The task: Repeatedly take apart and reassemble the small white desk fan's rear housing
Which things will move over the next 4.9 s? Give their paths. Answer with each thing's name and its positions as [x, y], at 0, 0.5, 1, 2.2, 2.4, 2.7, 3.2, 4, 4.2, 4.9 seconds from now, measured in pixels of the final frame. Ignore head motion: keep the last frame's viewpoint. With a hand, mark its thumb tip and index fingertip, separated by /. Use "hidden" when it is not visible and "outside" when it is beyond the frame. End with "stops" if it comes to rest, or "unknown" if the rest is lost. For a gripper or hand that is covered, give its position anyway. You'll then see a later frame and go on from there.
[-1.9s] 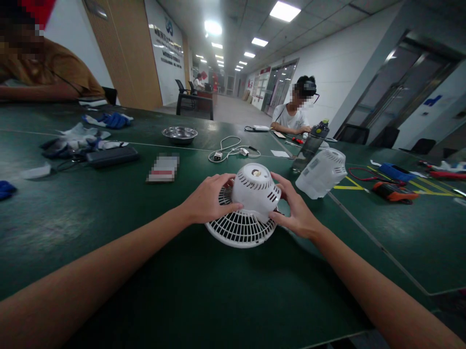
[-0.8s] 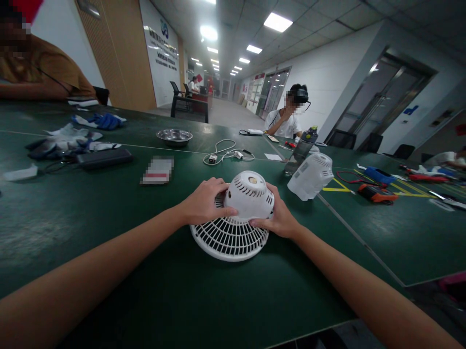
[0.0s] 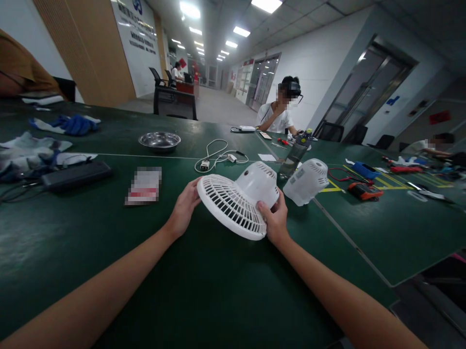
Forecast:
round white fan grille with motor: [232, 207] [227, 209] [228, 210] [223, 202] stops
small white dome motor cover: [259, 185] [249, 185] [265, 183] [276, 189] hidden hidden hidden hidden hidden [271, 182]
large white vented fan housing: [306, 181] [306, 181] [306, 181] [310, 164] [287, 174] [292, 173] [309, 175] [312, 177] [313, 177] [306, 181]
left hand: [197, 185]/[206, 178] [212, 197]/[210, 193] [213, 203]/[211, 199] [207, 201]/[207, 198] stops
right hand: [258, 202]/[268, 186] [253, 196]/[234, 198] [266, 190]/[273, 178] [297, 179]/[321, 172] [279, 184]/[301, 174] [286, 184]/[309, 174] [306, 184]/[328, 174] [317, 179]/[334, 170] [318, 178]/[336, 170] [273, 195]/[285, 182]

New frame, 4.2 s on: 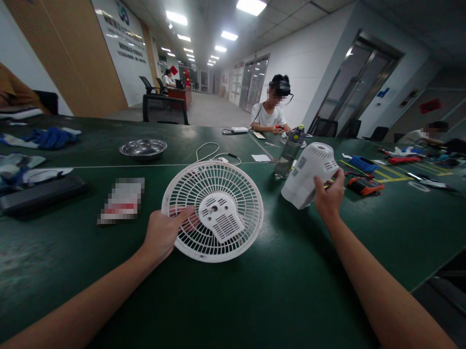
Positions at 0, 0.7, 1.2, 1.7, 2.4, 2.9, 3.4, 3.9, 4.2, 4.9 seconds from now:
round white fan grille with motor: [213, 211] [214, 210] [210, 204] [217, 208] [210, 230] stops
small white dome motor cover: hidden [264, 184] [252, 181] [245, 185] [245, 185] [245, 185] [254, 186] [253, 188] stops
large white vented fan housing: [309, 175] [302, 181] stops
left hand: [194, 210]/[192, 207] [193, 209]/[193, 207] [186, 205]/[185, 203] [193, 203]/[194, 199] [190, 206]/[197, 202] [190, 204]/[191, 196] stops
right hand: [315, 177]/[333, 166] [267, 198]/[279, 184] [251, 198]/[257, 186] [247, 211]/[239, 205] [237, 233]/[239, 206] [252, 198]/[264, 180] [271, 186]/[271, 183] [271, 191]/[259, 190] stops

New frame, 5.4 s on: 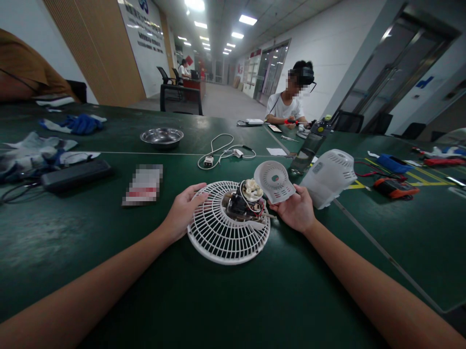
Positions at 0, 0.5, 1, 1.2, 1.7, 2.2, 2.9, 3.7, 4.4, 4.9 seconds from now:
round white fan grille with motor: [229, 221] [229, 221] [229, 221] [229, 221] [229, 221] [233, 224] [235, 230] [228, 246] stops
small white dome motor cover: [275, 182] [273, 182] [272, 182] [272, 182] [271, 183] [272, 186] [252, 203] [246, 216] stops
left hand: [207, 194]/[208, 184] [207, 194]/[208, 184] [208, 194]/[208, 184] [208, 194]/[208, 184] [208, 194]/[208, 184] [218, 209]/[215, 185] [231, 224]/[231, 192] [236, 241]/[232, 203] [237, 239]/[232, 204] [235, 238]/[230, 209]
right hand: [293, 184]/[278, 182] [291, 183]/[277, 182] [290, 184]/[277, 184] [290, 184]/[276, 183] [289, 185]/[276, 184] [280, 207]/[298, 168] [260, 226]/[265, 184] [256, 242]/[258, 193] [258, 240]/[259, 194] [259, 243]/[267, 206]

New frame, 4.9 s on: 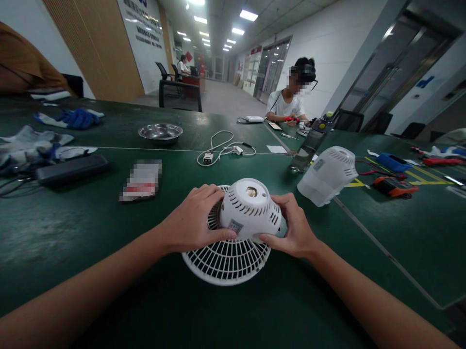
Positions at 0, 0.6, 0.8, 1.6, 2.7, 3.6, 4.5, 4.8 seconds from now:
round white fan grille with motor: [226, 243] [224, 252] [223, 253] [223, 252] [229, 244] [237, 227] [238, 224] [240, 227]
small white dome motor cover: [250, 209] [250, 212] [249, 213] [248, 214] [250, 210] [248, 213] [257, 199] [262, 200]
left hand: [236, 234]/[231, 205] [234, 236]/[230, 209] [232, 238]/[231, 209] [236, 243]/[234, 207] [231, 227]/[234, 197] [243, 248]/[243, 191] [228, 230]/[235, 191] [231, 241]/[240, 201]
right hand: [260, 239]/[268, 202] [258, 240]/[257, 192] [256, 244]/[256, 193] [255, 245]/[255, 192] [260, 249]/[265, 186] [263, 245]/[261, 195] [278, 216]/[273, 181] [263, 219]/[268, 186]

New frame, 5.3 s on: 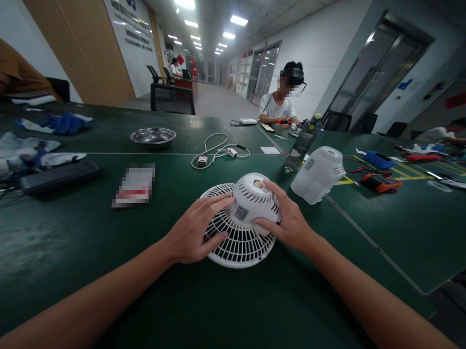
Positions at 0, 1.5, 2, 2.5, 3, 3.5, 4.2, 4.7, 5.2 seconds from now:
round white fan grille with motor: [234, 227] [246, 199] [242, 206] [240, 206] [235, 202] stops
small white dome motor cover: [255, 200] hidden hidden [262, 188] [287, 181] [289, 185] [289, 185] hidden hidden
large white vented fan housing: [318, 174] [318, 174] [318, 174] [318, 174] [318, 174] [323, 173] [340, 156] [303, 164] [319, 167]
left hand: [225, 233]/[232, 200] [216, 202]/[216, 192] [215, 206]/[219, 198] [215, 205]/[217, 198] [211, 202]/[215, 197] stops

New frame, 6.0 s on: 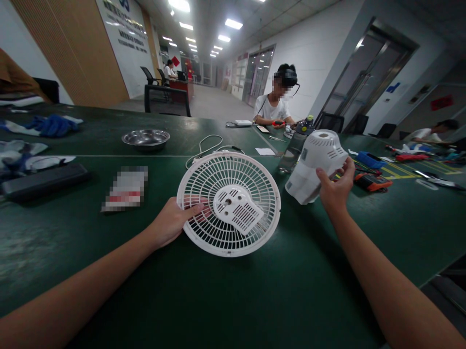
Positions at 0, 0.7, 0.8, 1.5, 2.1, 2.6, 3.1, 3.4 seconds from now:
round white fan grille with motor: [229, 204] [229, 203] [229, 203] [229, 202] [236, 203] [224, 221] [221, 224] [221, 224]
left hand: [204, 204]/[208, 199] [205, 204]/[209, 200] [205, 204]/[209, 200] [203, 204]/[206, 201] [197, 196]/[200, 188] [194, 192]/[200, 196] [198, 196]/[197, 188] [203, 200]/[202, 186]

